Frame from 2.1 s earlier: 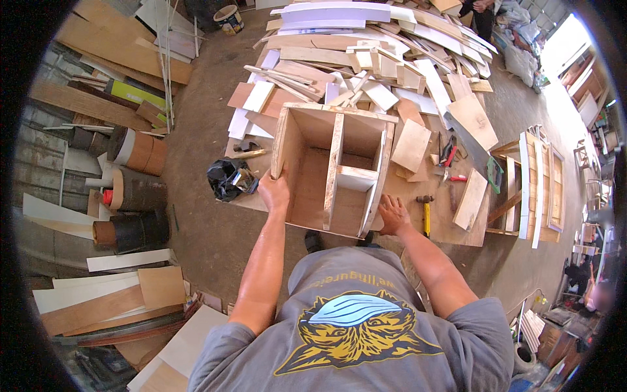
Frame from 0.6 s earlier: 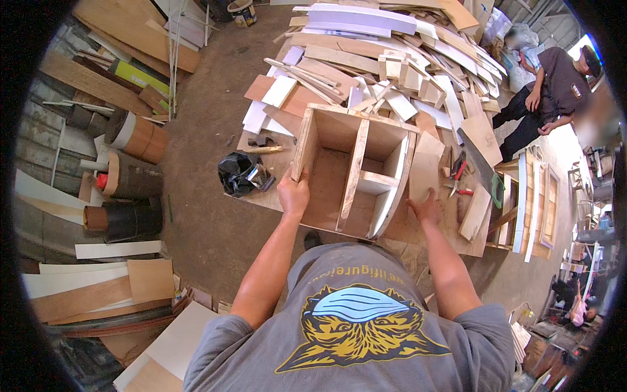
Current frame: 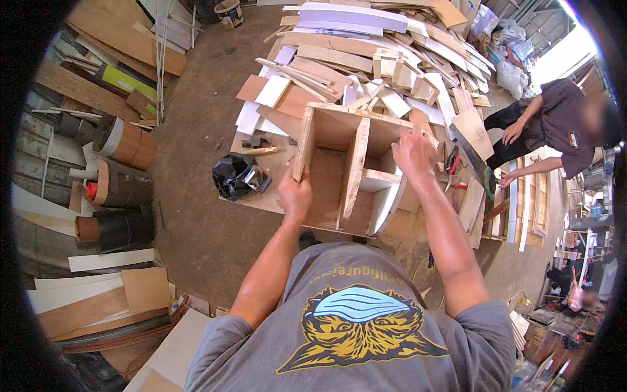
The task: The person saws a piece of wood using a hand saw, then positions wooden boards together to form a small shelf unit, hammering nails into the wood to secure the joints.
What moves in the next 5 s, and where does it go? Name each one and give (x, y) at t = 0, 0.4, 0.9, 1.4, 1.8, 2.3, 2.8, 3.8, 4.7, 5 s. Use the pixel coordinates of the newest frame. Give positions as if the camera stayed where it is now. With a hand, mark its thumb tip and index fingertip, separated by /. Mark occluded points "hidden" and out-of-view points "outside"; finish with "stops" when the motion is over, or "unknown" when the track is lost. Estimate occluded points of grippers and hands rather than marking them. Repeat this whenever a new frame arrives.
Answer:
white-faced wooden panel: (471, 204) (471, 204) (471, 204) (471, 204) (471, 204) (476, 200) (477, 175) (325, 143) (323, 172) (326, 172)
left hand: (307, 170)/(299, 164) (309, 169)/(301, 167) (308, 171)/(303, 166) (368, 181)/(368, 161) (426, 176)/(425, 146) (420, 176)/(417, 156) (423, 174)/(419, 158) (312, 140)/(313, 128) (323, 170)/(316, 156) (323, 170)/(321, 152)
right hand: (399, 145)/(405, 139) (403, 141)/(404, 139) (426, 133)/(425, 136) (414, 168)/(423, 161) (433, 195)/(448, 194) (455, 218)/(467, 215) (471, 202)/(469, 194) (351, 141)/(370, 85) (349, 170)/(353, 161) (349, 170)/(353, 163)

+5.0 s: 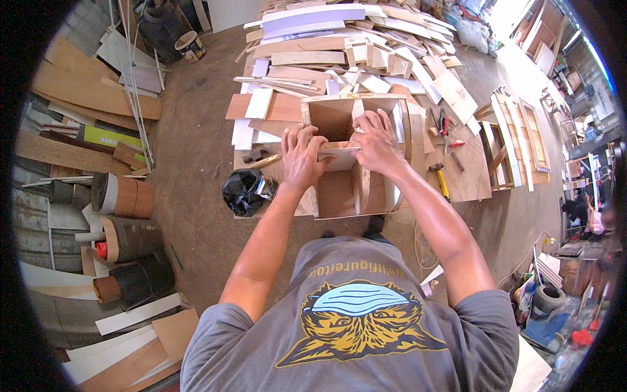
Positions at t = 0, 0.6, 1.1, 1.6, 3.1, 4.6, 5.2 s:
white-faced wooden panel: (338, 156) (343, 161) (344, 162) (343, 162) (339, 165) (436, 120) (431, 114)
thin brown plywood sheet: (416, 143) (416, 143) (416, 143) (416, 143) (416, 143) (411, 136) (448, 138)
left hand: (331, 160)/(325, 143) (336, 164)/(331, 157) (335, 165)/(331, 157) (335, 164)/(336, 157) (329, 165)/(323, 156) (410, 102)/(402, 104) (402, 97)/(394, 100)
right hand: (355, 152)/(357, 145) (370, 168)/(377, 140) (362, 167)/(366, 140) (356, 157)/(357, 150) (354, 165)/(354, 149) (421, 156)/(419, 157) (422, 134)/(421, 127)

